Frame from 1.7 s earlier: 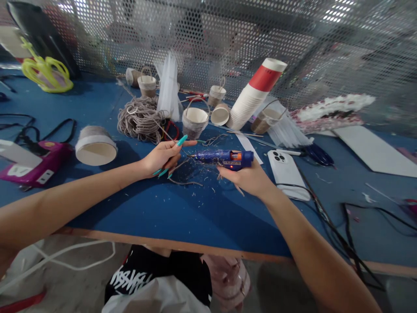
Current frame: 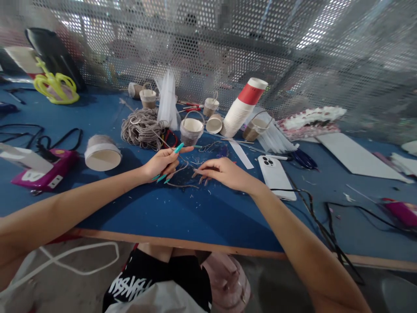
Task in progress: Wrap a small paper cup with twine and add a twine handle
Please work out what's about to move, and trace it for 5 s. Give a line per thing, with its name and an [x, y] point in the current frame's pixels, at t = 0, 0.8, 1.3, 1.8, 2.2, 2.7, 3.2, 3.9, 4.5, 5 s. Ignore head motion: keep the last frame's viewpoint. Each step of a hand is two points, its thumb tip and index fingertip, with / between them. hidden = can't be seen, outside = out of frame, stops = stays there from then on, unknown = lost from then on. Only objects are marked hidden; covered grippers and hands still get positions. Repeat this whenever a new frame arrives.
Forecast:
right hand: [197, 173]/[195, 174] [188, 177]/[191, 176] [186, 177]/[190, 171] [187, 175]/[191, 167] [187, 176]/[192, 169] [187, 178]/[188, 175] [188, 180]/[190, 174] [187, 176]/[192, 167] [185, 175]/[190, 167] [189, 180]/[191, 179]

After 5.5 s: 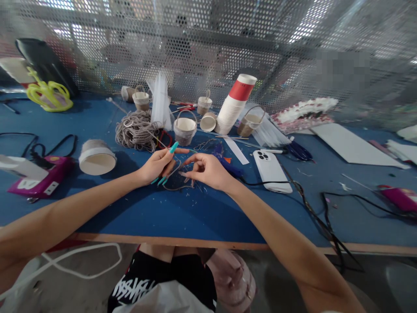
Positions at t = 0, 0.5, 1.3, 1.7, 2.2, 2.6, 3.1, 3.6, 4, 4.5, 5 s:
right hand: [181, 175]/[184, 166] [182, 170]/[181, 172] [181, 174]/[183, 161] [180, 172]/[182, 165] [182, 179]/[185, 178] [180, 174]/[189, 177] [181, 177]/[185, 181] [178, 175]/[189, 178] [179, 176]/[189, 179] [184, 179]/[188, 178] [184, 173]/[185, 159]

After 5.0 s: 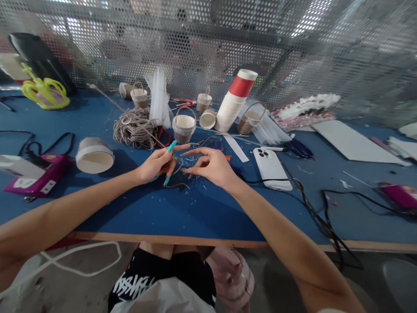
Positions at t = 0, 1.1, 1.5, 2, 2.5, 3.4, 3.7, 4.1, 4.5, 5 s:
left hand: [177, 147]/[190, 144] [175, 144]/[187, 142] [177, 151]/[191, 150] [177, 148]/[190, 149] [177, 147]/[189, 147] [179, 152]/[192, 154] stops
right hand: [183, 170]/[184, 157] [178, 171]/[184, 160] [180, 179]/[180, 178] [180, 175]/[186, 175] [184, 167]/[190, 171] [178, 176]/[185, 177] [186, 168]/[189, 173] [178, 173]/[179, 174] [180, 174]/[184, 177] [186, 167]/[188, 173]

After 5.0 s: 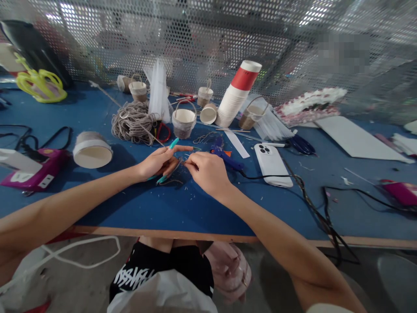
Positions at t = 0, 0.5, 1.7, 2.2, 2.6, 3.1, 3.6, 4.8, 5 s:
thin wire wrapped with twine: [178, 159] [175, 161] [178, 146] [187, 145] [191, 147] [178, 154] [179, 152] [199, 128] [201, 128]
left hand: [178, 144]/[192, 148] [179, 146]/[194, 151] [175, 139]/[182, 139] [179, 153]/[175, 147] [179, 163]/[180, 166] [179, 140]/[176, 146] [185, 122]/[182, 126] [185, 140]/[183, 146] [183, 141]/[183, 147]
right hand: [186, 163]/[187, 169] [180, 174]/[182, 178] [185, 154]/[190, 161] [200, 145]/[201, 156] [205, 142]/[206, 153] [198, 151]/[195, 158] [196, 155]/[198, 164] [220, 127]/[225, 134] [222, 128]/[225, 134]

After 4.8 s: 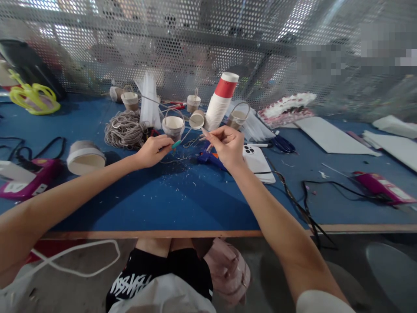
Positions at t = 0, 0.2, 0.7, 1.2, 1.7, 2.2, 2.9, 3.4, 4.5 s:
thin wire wrapped with twine: [186, 132] [188, 132] [188, 140] [187, 143] [186, 143] [184, 143] [178, 139] [177, 138] [176, 144]
left hand: [174, 144]/[173, 150] [172, 145]/[173, 150] [175, 157]/[174, 161] [176, 163]/[178, 165] [178, 165]/[178, 167] [180, 168]/[176, 167] [180, 164]/[173, 161] [174, 148]/[163, 137] [171, 168]/[161, 161]
right hand: [204, 131]/[209, 137] [206, 132]/[210, 137] [203, 136]/[206, 140] [199, 138]/[202, 143] [197, 138]/[201, 144] [194, 140]/[198, 147] [194, 139]/[197, 145] [192, 141]/[195, 145] [190, 147]/[189, 153]

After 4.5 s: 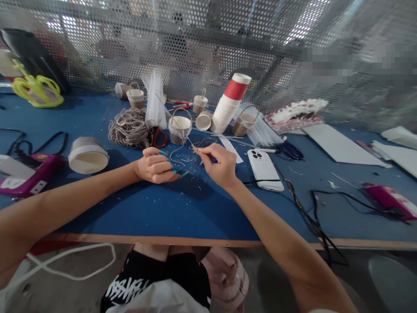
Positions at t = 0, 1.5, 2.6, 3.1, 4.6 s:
thin wire wrapped with twine: [182, 145] [183, 144] [194, 136] [185, 139] [179, 151]
left hand: [175, 170]/[165, 162] [174, 150]/[171, 147] [183, 162]/[179, 141] [166, 134]/[162, 126] [172, 137]/[170, 137]
right hand: [198, 149]/[196, 156] [196, 155]/[195, 161] [207, 143]/[205, 148] [204, 143]/[204, 147] [183, 158]/[188, 160]

